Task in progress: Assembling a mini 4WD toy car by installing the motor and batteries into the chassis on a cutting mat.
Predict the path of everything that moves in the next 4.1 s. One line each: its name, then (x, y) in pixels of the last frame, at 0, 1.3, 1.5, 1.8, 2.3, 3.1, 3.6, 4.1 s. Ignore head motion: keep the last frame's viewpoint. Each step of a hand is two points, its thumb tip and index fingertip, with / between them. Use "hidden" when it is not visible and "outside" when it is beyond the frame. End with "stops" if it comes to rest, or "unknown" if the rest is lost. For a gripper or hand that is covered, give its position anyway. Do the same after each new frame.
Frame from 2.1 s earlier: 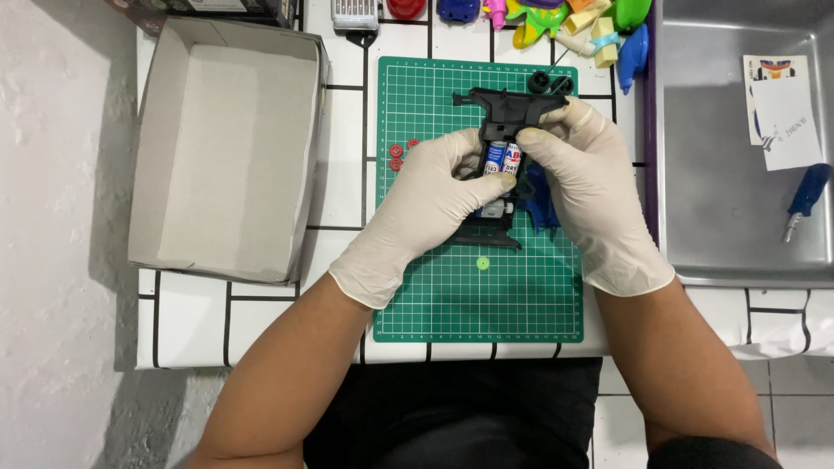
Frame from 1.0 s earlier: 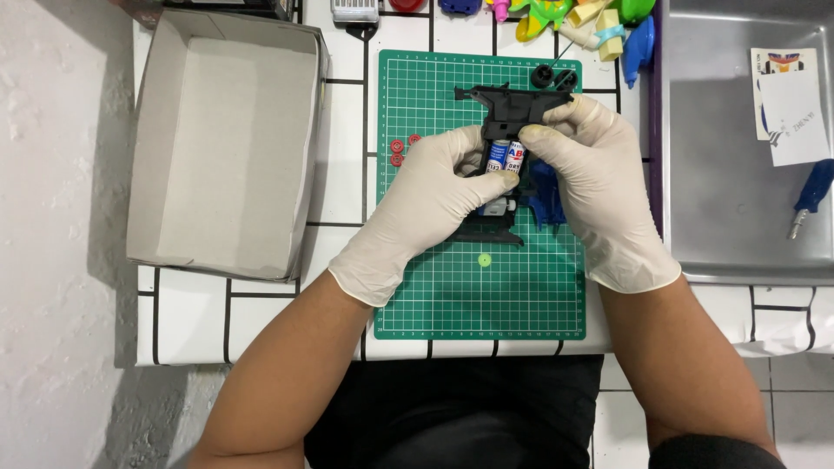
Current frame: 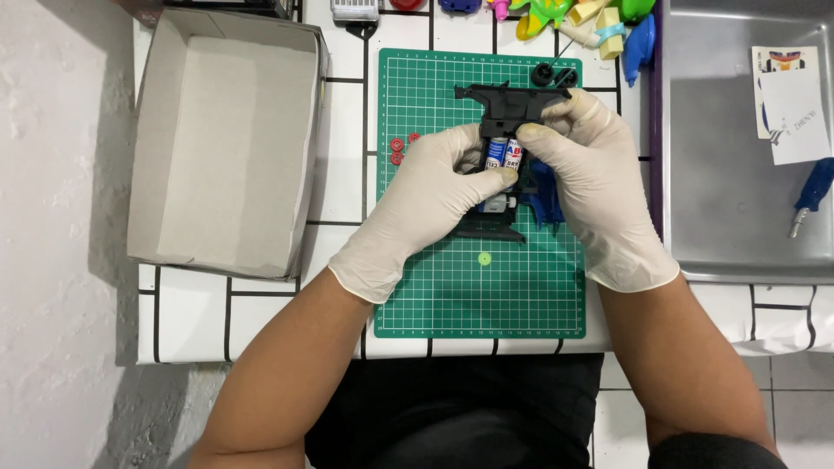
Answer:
black toy car chassis: (500, 163) (496, 155) (496, 154) (493, 146) (492, 149) (491, 148) (486, 140) (492, 145)
blue and white AA battery: (512, 160) (509, 150) (507, 149) (505, 141) (504, 146) (505, 143) (567, 148) (538, 161)
blue and white AA battery: (495, 159) (492, 150) (492, 146) (490, 139) (490, 142) (488, 141) (478, 138) (489, 141)
left hand: (532, 175)/(523, 154) (526, 159)/(519, 136) (519, 148)/(514, 131) (516, 142)/(513, 116) (503, 134)/(508, 114) (501, 130)/(509, 119) (491, 123)/(494, 112) (504, 129)/(498, 117)
right hand: (508, 129)/(532, 115) (522, 123)/(533, 103) (525, 117)/(548, 80) (503, 132)/(512, 116) (506, 139)/(514, 121) (497, 143)/(515, 132) (568, 137)/(559, 109) (480, 155)/(497, 145)

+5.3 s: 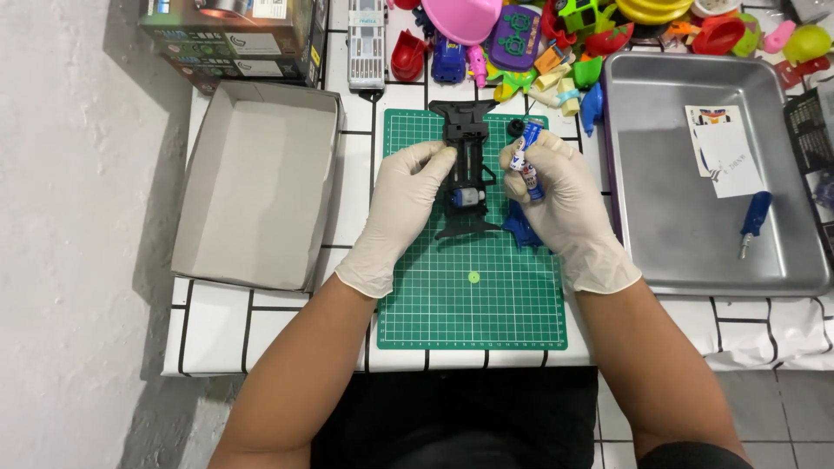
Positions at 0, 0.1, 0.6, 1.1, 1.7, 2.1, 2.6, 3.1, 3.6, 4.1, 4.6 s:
black toy car chassis: (465, 169) (464, 169) (453, 157) (438, 150) (451, 157) (457, 160) (460, 160) (470, 165) (478, 171) (481, 178) (484, 182)
blue and white AA battery: (533, 184) (537, 181) (559, 186) hidden hidden hidden (639, 242) stops
blue and white AA battery: (525, 147) (532, 141) (561, 139) (660, 165) (680, 230) stops
left hand: (450, 156)/(458, 160) (450, 156)/(457, 160) (435, 145)/(440, 147) (421, 135)/(433, 142) (435, 140)/(447, 143) (441, 143)/(455, 144) (445, 147)/(459, 133) (460, 145)/(469, 135) (478, 156)/(484, 151) (485, 165)/(487, 145) (493, 171)/(495, 150)
right hand: (523, 148)/(519, 149) (533, 144)/(526, 140) (558, 152)/(540, 111) (652, 183)/(624, 148) (688, 246)/(657, 211) (689, 247)/(665, 214) (520, 164)/(514, 145) (489, 163)/(487, 169) (505, 148)/(510, 111) (499, 156)/(506, 110) (501, 158)/(502, 115)

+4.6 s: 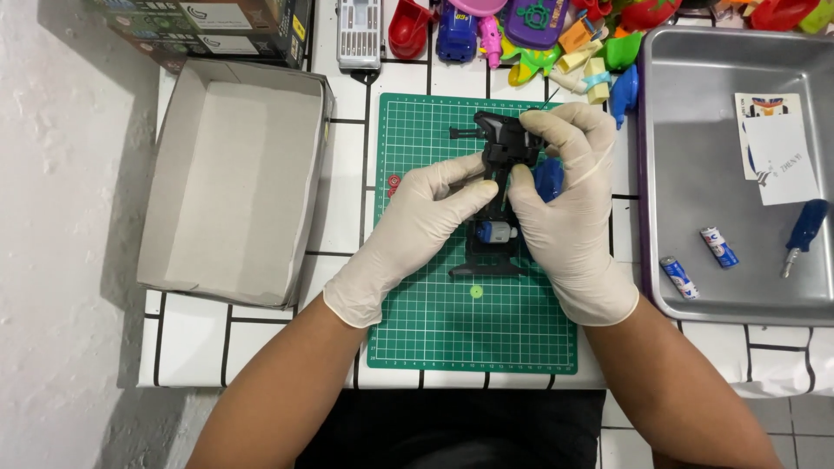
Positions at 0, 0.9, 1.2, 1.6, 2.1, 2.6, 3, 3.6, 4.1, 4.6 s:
black toy car chassis: (496, 194) (494, 194) (494, 195) (494, 195) (494, 195) (493, 197) (497, 194) (481, 191) (461, 215) (466, 213)
left hand: (509, 184)/(512, 155) (504, 181)/(508, 152) (508, 182)/(511, 153) (505, 179)/(508, 151) (502, 180)/(506, 154) (500, 182)/(506, 154) (503, 176)/(508, 153) (381, 128)/(391, 104) (441, 162)/(453, 144) (438, 175)/(455, 151)
right hand: (519, 164)/(524, 115) (508, 168)/(519, 122) (504, 166)/(519, 121) (505, 166)/(517, 122) (518, 167)/(517, 123) (518, 170)/(513, 121) (521, 168)/(526, 116) (513, 165)/(509, 127) (482, 192)/(469, 158) (479, 193)/(473, 154)

